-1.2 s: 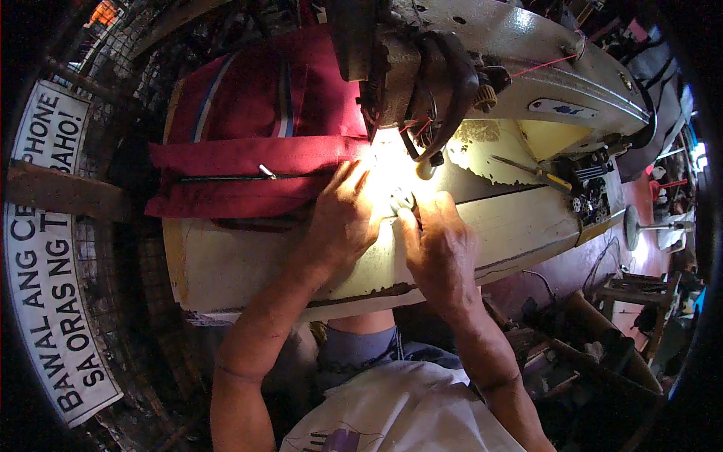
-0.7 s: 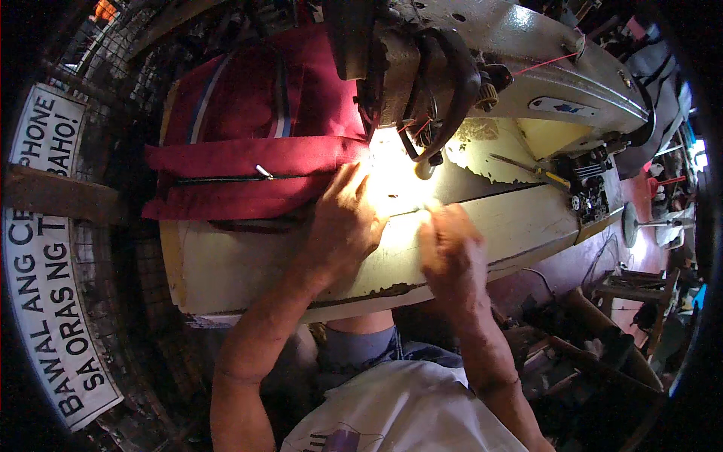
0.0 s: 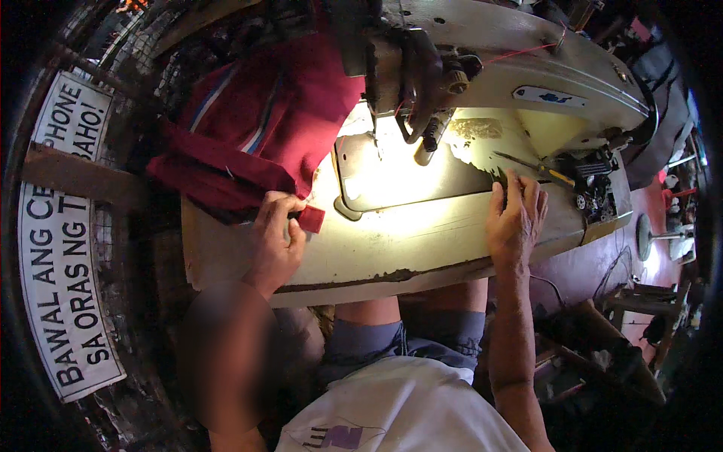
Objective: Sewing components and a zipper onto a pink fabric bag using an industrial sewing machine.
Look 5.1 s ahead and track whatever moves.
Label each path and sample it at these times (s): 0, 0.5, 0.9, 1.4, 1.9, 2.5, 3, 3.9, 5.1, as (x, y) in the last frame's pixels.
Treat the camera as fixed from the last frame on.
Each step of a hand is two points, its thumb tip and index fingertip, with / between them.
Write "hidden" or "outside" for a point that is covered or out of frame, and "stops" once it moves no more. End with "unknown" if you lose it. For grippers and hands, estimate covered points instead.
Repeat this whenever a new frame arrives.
pink fabric zipper bag: (260, 130) (252, 138) (257, 131) (256, 214) (257, 219) (244, 213) (239, 226) (241, 206) (244, 242)
purple thread snips: (502, 183) (505, 188) (508, 194) (506, 196) (511, 208) stops
left hand: (295, 221)/(302, 202) (264, 213)/(264, 204) (239, 161)/(235, 146) (303, 236)/(285, 245) (292, 251)/(272, 244) (257, 210)/(244, 201) (246, 209)/(235, 202) (261, 256)/(231, 226) (249, 230)/(231, 217)
right hand: (501, 187)/(512, 169) (506, 189)/(513, 174) (509, 188)/(514, 174) (505, 187)/(510, 176) (410, 274)/(402, 259) (342, 289)/(320, 254) (339, 285)/(324, 255) (312, 308)/(280, 280) (279, 220)/(296, 176)

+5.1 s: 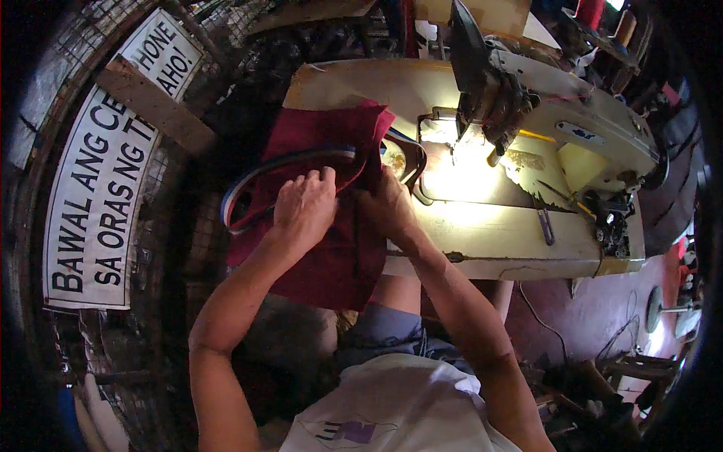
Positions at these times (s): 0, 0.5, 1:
pink fabric zipper bag: (322, 203) (355, 229) (360, 231)
left hand: (330, 194)/(319, 179) (319, 197)/(317, 170) (266, 195)/(267, 197)
right hand: (360, 193)/(381, 163) (426, 204)/(441, 163) (463, 225)/(476, 188)

